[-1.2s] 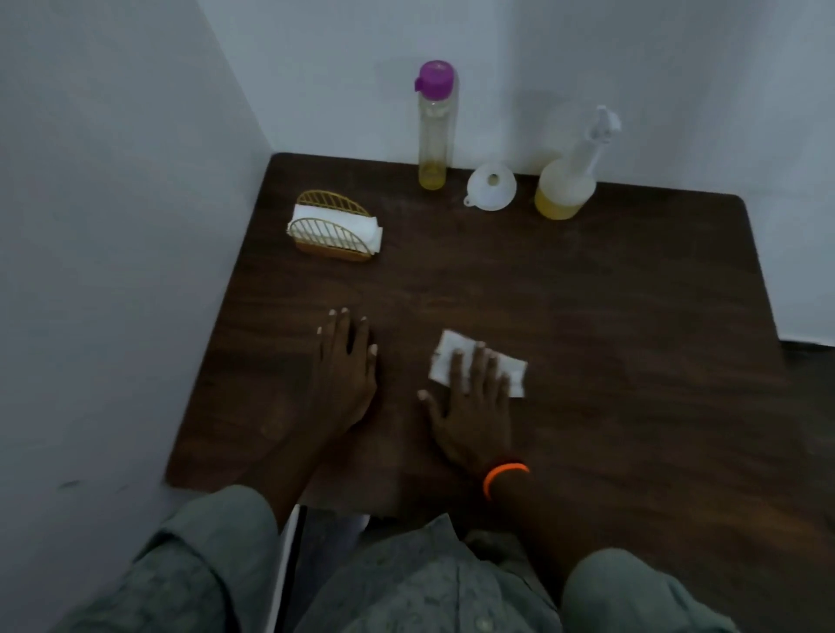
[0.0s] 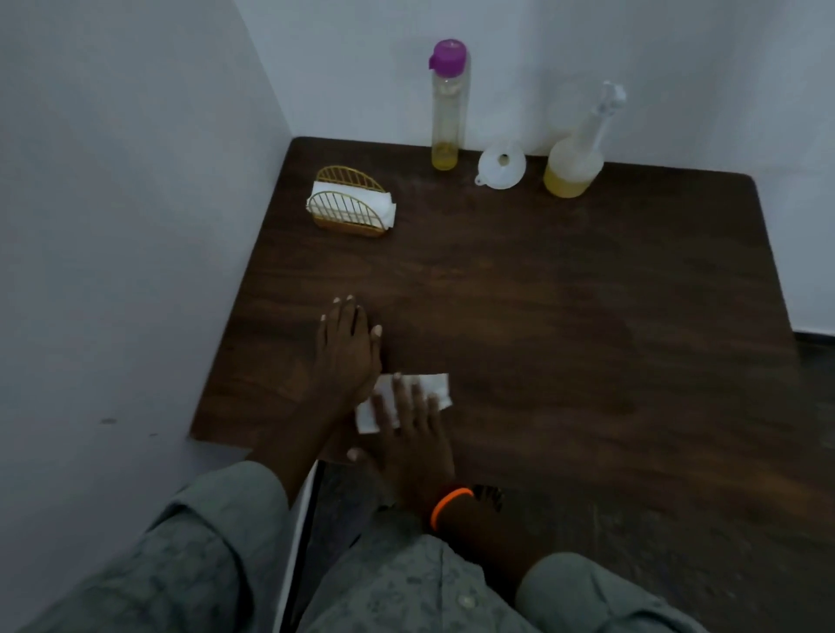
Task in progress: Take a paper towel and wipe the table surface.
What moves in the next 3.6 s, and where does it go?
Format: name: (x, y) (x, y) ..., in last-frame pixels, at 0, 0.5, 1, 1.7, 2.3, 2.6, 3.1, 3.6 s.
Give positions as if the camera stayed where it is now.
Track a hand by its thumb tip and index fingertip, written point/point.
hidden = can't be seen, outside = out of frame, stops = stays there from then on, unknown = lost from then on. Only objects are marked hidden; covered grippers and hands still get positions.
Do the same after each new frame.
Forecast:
folded white paper towel: (403, 401) (574, 412) (435, 446) (577, 469) (550, 477) (525, 492) (642, 487) outside
left hand: (372, 329)/(357, 318) (383, 351)/(362, 337) (399, 354)/(378, 336) (487, 410)/(487, 382) (524, 501)/(540, 479) (501, 530)/(515, 513) (638, 464)/(623, 454) outside/(833, 417)
right hand: (354, 448)/(380, 391) (522, 441)/(560, 396) (385, 499)/(412, 432) (540, 491)/(567, 439) (571, 513)/(560, 484) (543, 529)/(539, 508) (668, 500)/(663, 489) outside

